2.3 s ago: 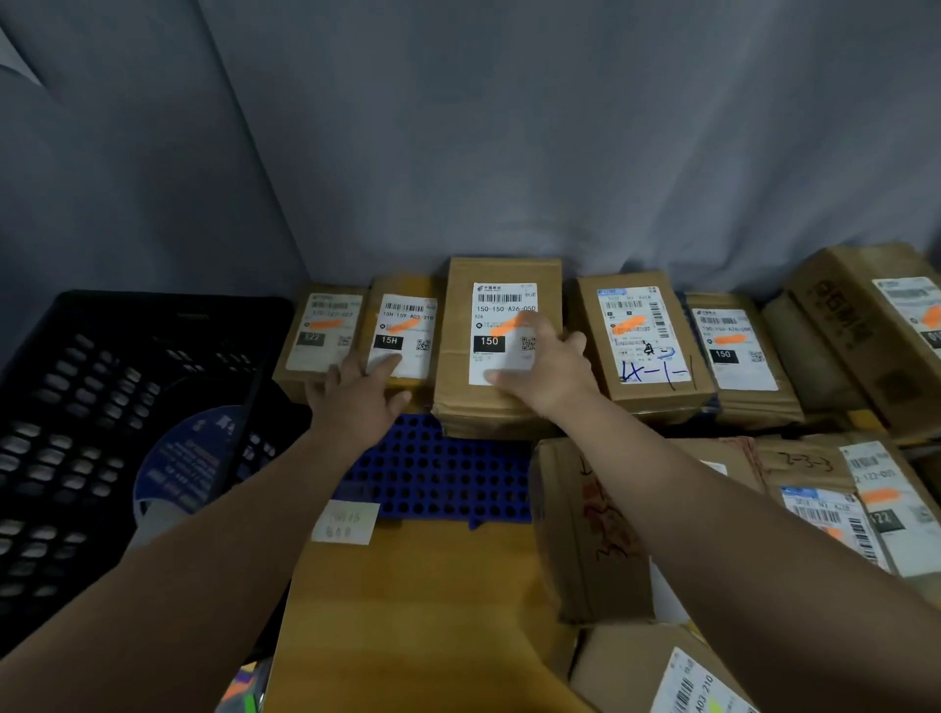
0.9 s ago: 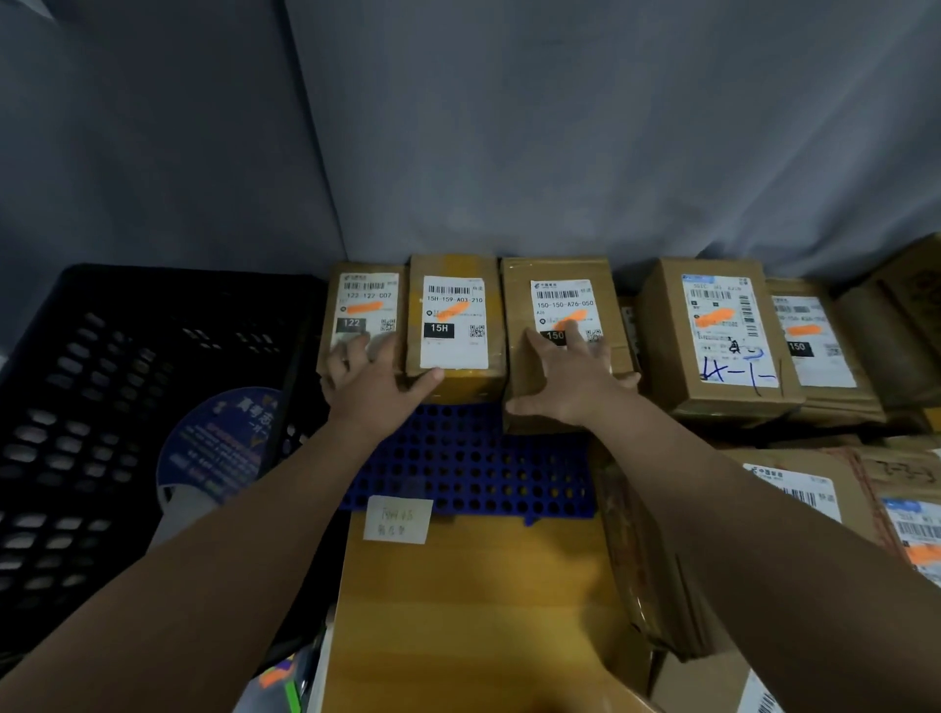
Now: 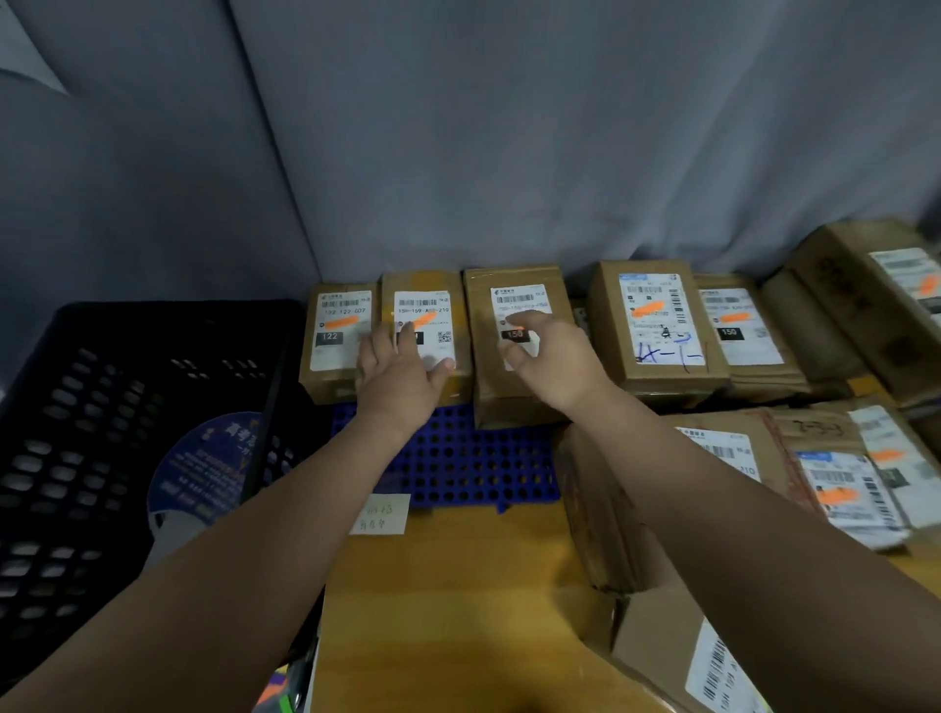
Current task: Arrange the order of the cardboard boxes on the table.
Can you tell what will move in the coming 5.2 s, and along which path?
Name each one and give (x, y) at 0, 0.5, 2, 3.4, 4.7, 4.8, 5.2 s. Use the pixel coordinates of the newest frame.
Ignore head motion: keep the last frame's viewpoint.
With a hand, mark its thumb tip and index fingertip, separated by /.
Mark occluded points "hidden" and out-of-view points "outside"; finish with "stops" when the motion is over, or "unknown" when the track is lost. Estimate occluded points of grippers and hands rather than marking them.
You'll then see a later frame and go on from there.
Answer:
cardboard box marked 4-1 in blue: (656, 329) (656, 329) (458, 287) (429, 307) (423, 312) stops
cardboard box with dark blue tape: (744, 335) (744, 335) (744, 335) (744, 335) (746, 332) (741, 329) (793, 325)
left hand: (447, 353)/(404, 315) (625, 398)/(594, 360) (450, 303)/(412, 310) (438, 345)/(409, 317) (758, 352)/(716, 371) (751, 353)/(720, 366) (773, 291)/(721, 300)
right hand: (503, 335)/(510, 308) (739, 374)/(726, 365) (513, 322)/(499, 283) (550, 328)/(542, 303) (759, 360)/(765, 362) (758, 345)/(766, 344) (839, 272)/(833, 275)

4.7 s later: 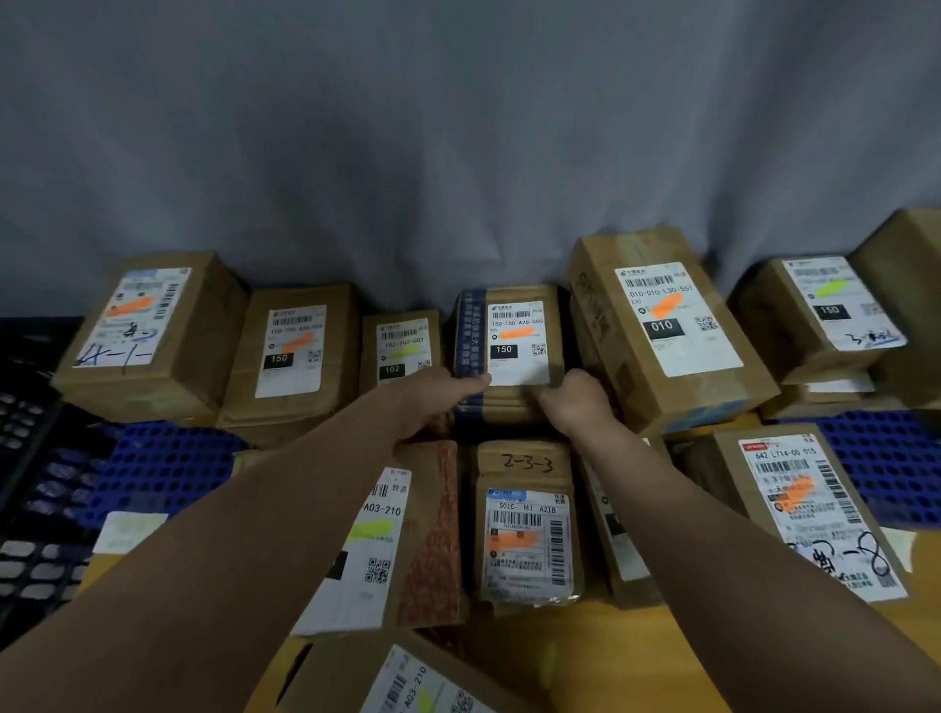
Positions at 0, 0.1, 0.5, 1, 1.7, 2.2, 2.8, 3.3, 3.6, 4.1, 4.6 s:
cardboard box with dark blue tape: (509, 353) (500, 350) (482, 350) (293, 264) (265, 301) (261, 331) (269, 321) stops
cardboard box with red print: (360, 541) (360, 541) (360, 541) (360, 541) (360, 541) (360, 541) (360, 541) (378, 513) (370, 508) (378, 409) (636, 287)
left hand: (496, 376)/(477, 394) (489, 377)/(476, 390) (445, 315)/(427, 322) (179, 304)/(170, 277) (88, 331)/(117, 333) (124, 379)/(146, 341) (115, 375)/(106, 327) (266, 539)/(263, 526) (260, 558)/(269, 565) (180, 542)/(216, 497) (556, 343)/(579, 332)
right hand: (530, 383)/(555, 384) (525, 367)/(552, 365) (506, 295)/(538, 296) (341, 248)/(379, 231) (257, 323)/(303, 304) (274, 318)/(293, 302) (295, 318)/(342, 299) (464, 465)/(454, 468) (452, 532)/(454, 499) (466, 464)/(482, 412) (894, 385)/(912, 299)

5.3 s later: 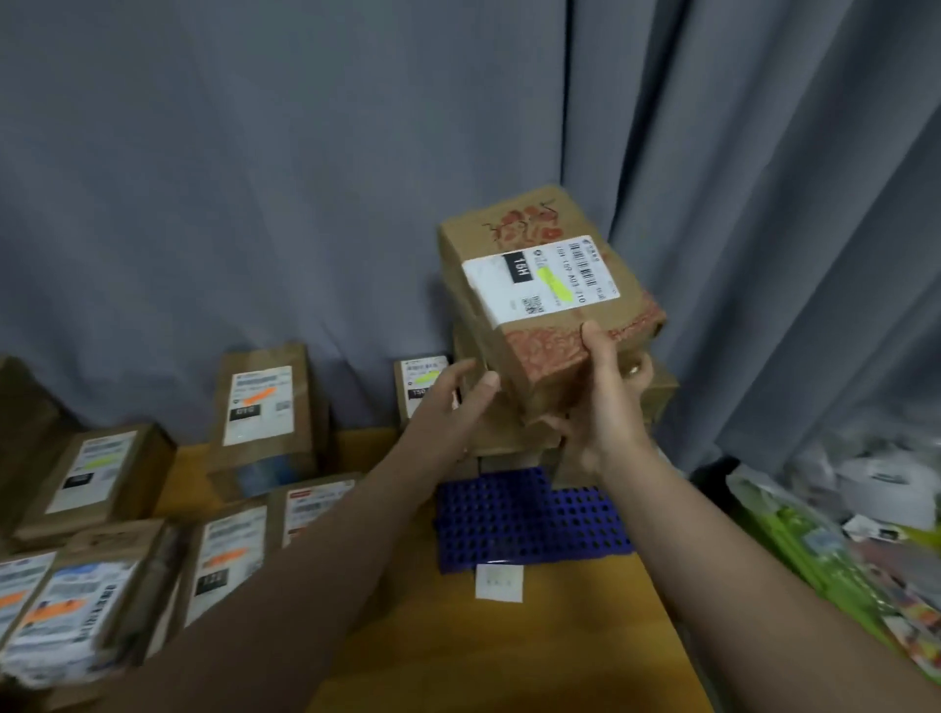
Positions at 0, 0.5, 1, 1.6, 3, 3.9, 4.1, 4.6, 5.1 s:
cardboard box with red print: (547, 294) (620, 335) (594, 322) (603, 311) stops
long 010 box with light blue tape: (262, 416) (262, 416) (262, 416) (262, 416) (218, 387) outside outside outside outside
left hand: (495, 368)/(482, 353) (519, 418)/(505, 391) (515, 416)/(504, 390) (438, 416)/(430, 394) (44, 510)/(64, 483) outside outside outside outside
right hand: (584, 322)/(631, 346) (652, 324)/(741, 334) (594, 350)/(633, 296) (470, 381)/(487, 330) (148, 463)/(235, 397) outside outside outside outside

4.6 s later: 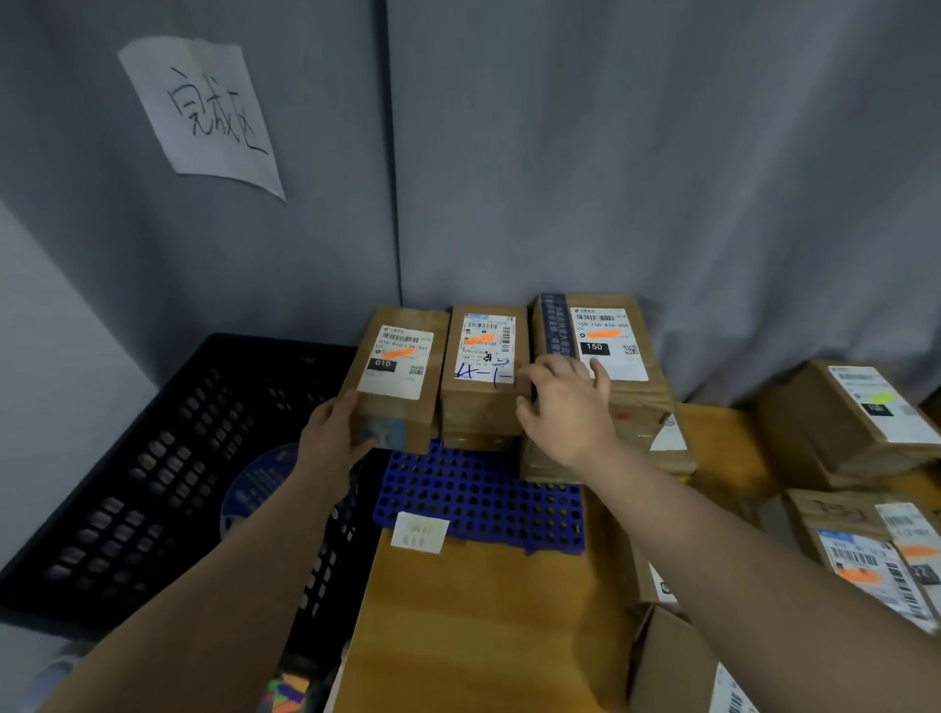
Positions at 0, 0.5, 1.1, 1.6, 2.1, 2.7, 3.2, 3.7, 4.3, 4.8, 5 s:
small cardboard box marked 2-3-3: (860, 559) (860, 559) (860, 559) (860, 559) (848, 574) (770, 445) (427, 412) (411, 519) (405, 477) stops
left hand: (353, 392)/(353, 398) (370, 403)/(349, 398) (435, 377)/(389, 356) (706, 453)/(695, 420) (775, 561)/(762, 538) (769, 497)/(697, 441) (418, 443)/(380, 423) (379, 516)/(379, 526) (377, 473)/(369, 460) (379, 435)/(348, 421) (379, 425)/(373, 425)
right hand: (520, 389)/(517, 363) (510, 396)/(509, 366) (542, 396)/(534, 357) (763, 486)/(761, 449) (818, 599)/(850, 512) (734, 514)/(810, 399) (483, 473)/(477, 421) (441, 500)/(471, 479) (435, 488)/(449, 495) (436, 477)/(454, 483) (432, 475)/(453, 485)

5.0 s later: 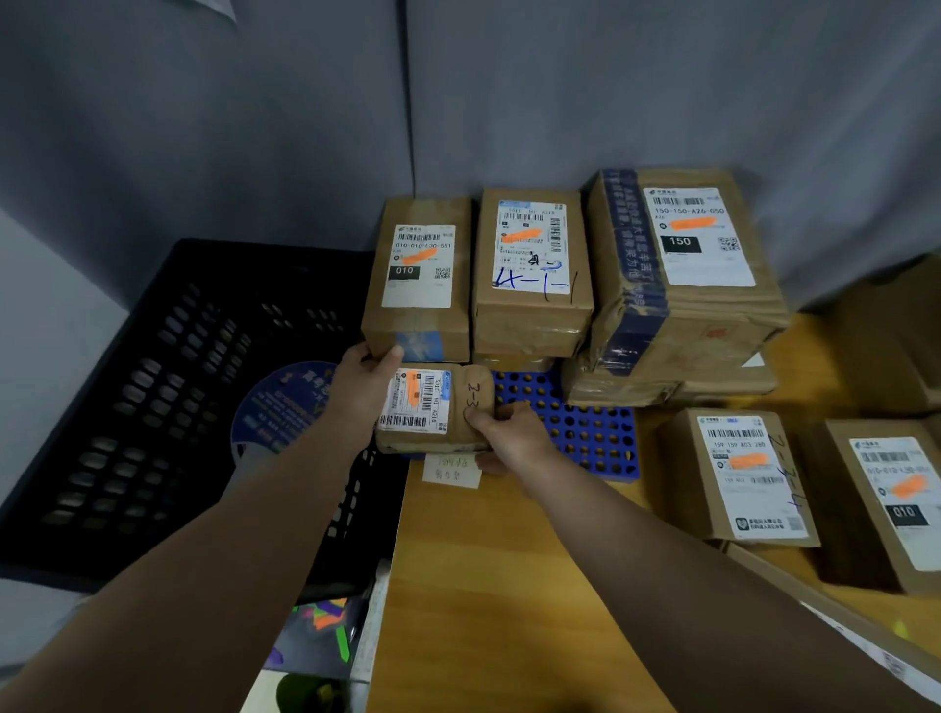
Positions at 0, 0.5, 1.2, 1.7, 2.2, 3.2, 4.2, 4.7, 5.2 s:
small box with orange-marked white label: (744, 476) (744, 476) (744, 476) (751, 478) (914, 449) (417, 241) (427, 208) stops
left hand: (399, 350)/(390, 349) (401, 352)/(379, 341) (552, 405)/(531, 399) (736, 503)/(673, 479) outside/(896, 468) (408, 272)/(353, 269) (454, 260)/(436, 200) (548, 260)/(520, 215) (859, 403)/(837, 346)
right hand: (466, 406)/(489, 415) (462, 394)/(479, 415) (662, 434)/(660, 446) (838, 515)/(820, 493) outside (574, 323)/(598, 300) (522, 318)/(523, 267) (590, 338)/(579, 277) (914, 444)/(901, 381)

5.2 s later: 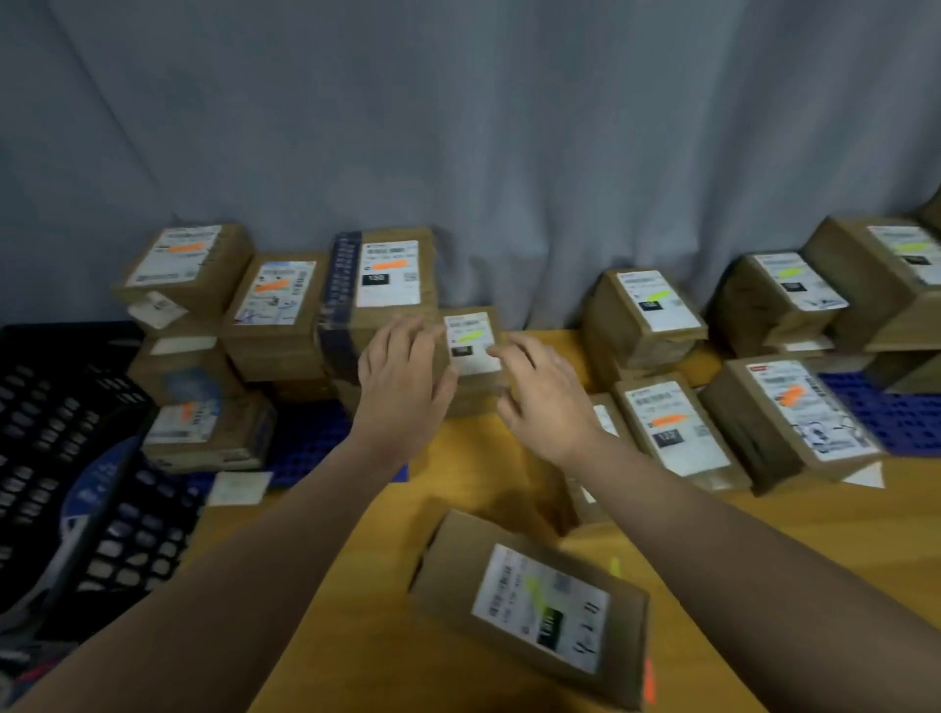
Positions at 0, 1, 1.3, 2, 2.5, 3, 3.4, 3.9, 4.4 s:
cardboard box labelled 122: (679, 432) (664, 429) (674, 372) (419, 243) (360, 213) (375, 210) (379, 222) stops
left hand: (450, 368)/(438, 332) (581, 449)/(561, 422) (622, 432)/(599, 409) (422, 309)/(362, 279) (294, 184)/(320, 209) (316, 225)/(324, 226) (330, 278)/(335, 269) (526, 452)/(528, 446) (570, 485)/(559, 494)
right hand: (503, 393)/(492, 351) (642, 467)/(680, 402) (662, 429)/(721, 343) (440, 329)/(458, 239) (361, 239)/(368, 179) (394, 237)/(397, 179) (469, 334)/(495, 283) (647, 456)/(643, 438) (647, 488)/(646, 467)

